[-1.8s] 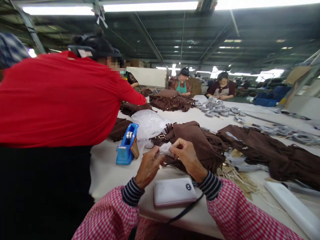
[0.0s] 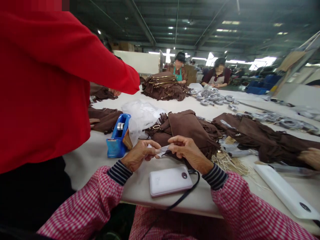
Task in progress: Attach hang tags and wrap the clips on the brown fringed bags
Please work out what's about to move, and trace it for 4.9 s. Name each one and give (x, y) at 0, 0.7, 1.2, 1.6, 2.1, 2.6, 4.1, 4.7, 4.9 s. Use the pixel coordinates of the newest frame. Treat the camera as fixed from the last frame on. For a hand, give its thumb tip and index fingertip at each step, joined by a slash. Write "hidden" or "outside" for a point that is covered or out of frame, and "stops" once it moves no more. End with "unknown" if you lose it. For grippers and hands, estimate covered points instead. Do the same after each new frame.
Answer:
small clear plastic sleeve: (163, 149) (164, 145) (163, 148) (159, 155) (157, 163) (146, 160) (150, 157) (155, 160) (159, 159)
left hand: (161, 151)/(160, 149) (163, 145)/(164, 137) (160, 148)/(159, 151) (152, 149)/(150, 158) (158, 168)/(156, 168) (156, 155)/(153, 160) (157, 153)/(153, 157) (166, 150)/(165, 154) (169, 150)/(168, 155)
right hand: (170, 147)/(169, 143) (164, 143)/(166, 147) (169, 146)/(172, 151) (166, 152)/(171, 157) (160, 158)/(161, 164) (167, 151)/(167, 153) (166, 151)/(168, 154) (169, 151)/(166, 152) (179, 154)/(173, 146)

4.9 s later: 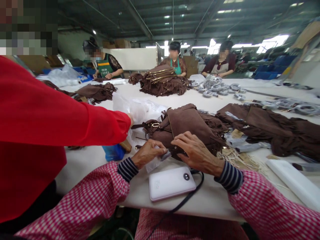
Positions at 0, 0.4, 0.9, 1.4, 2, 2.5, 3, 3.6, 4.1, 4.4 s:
small clear plastic sleeve: (158, 161) (168, 155) (170, 157) (168, 156) (167, 155) (168, 150) (165, 153) (167, 153) hidden hidden
left hand: (168, 151)/(167, 156) (175, 148)/(173, 152) (176, 146)/(174, 149) (173, 157)/(167, 161) (174, 149)/(171, 156) (172, 144)/(167, 150) (171, 147)/(170, 151) (172, 147)/(167, 153) (168, 151)/(169, 157) (167, 154)/(169, 157)
right hand: (179, 154)/(172, 146) (187, 154)/(181, 144) (184, 154)/(179, 145) (176, 150)/(178, 151) (180, 153)/(176, 147) (173, 153)/(173, 146) (171, 150)/(172, 149) (171, 151)/(173, 152) (173, 151)/(172, 149) (172, 152)/(172, 152)

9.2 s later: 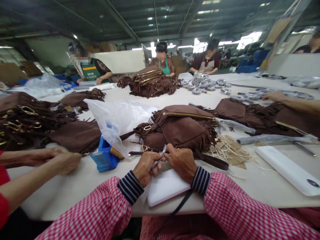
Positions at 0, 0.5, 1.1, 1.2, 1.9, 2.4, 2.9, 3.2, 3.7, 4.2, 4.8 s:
small clear plastic sleeve: (161, 155) (163, 149) (160, 151) (160, 149) (158, 137) (169, 110) (173, 109) (174, 105) (177, 99) (181, 98) (159, 140)
long clear plastic sleeve: hidden hidden hidden hidden hidden hidden (153, 147) (167, 141) (159, 139) (148, 144) (131, 152)
left hand: (164, 153)/(165, 159) (163, 152)/(161, 161) (160, 148)/(161, 155) (161, 146)/(161, 152) (160, 134)/(159, 143) (179, 140)/(178, 139) (165, 145)/(162, 143) (180, 142)/(177, 142) (172, 140)/(170, 138) (165, 138)/(160, 140) (145, 153)/(144, 155)
right hand: (165, 152)/(168, 152) (165, 151)/(164, 140) (163, 146)/(162, 150) (165, 148)/(161, 150) (163, 138)/(163, 137) (167, 111)/(170, 116) (170, 110)/(171, 113) (170, 105)/(172, 110) (173, 101)/(175, 105) (175, 101)/(177, 105) (171, 143)/(163, 140)

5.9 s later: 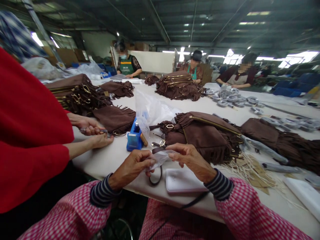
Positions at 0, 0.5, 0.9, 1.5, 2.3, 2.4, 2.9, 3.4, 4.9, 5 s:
long clear plastic sleeve: (160, 159) (164, 155) (160, 161) (150, 169) (147, 172) (143, 169) (140, 163) (142, 164) (138, 167) (138, 167)
left hand: (159, 161)/(156, 167) (154, 164)/(150, 167) (154, 164)/(150, 173) (165, 162)/(158, 164) (160, 162)/(155, 167) (154, 160)/(150, 167) (149, 156)/(146, 163) (155, 156)/(150, 161) (149, 162)/(145, 165) (149, 162)/(145, 165)
right hand: (170, 153)/(166, 153) (173, 142)/(173, 148) (172, 143)/(176, 150) (165, 154)/(166, 157) (169, 147)/(174, 157) (173, 147)/(174, 153) (159, 155)/(159, 154) unknown

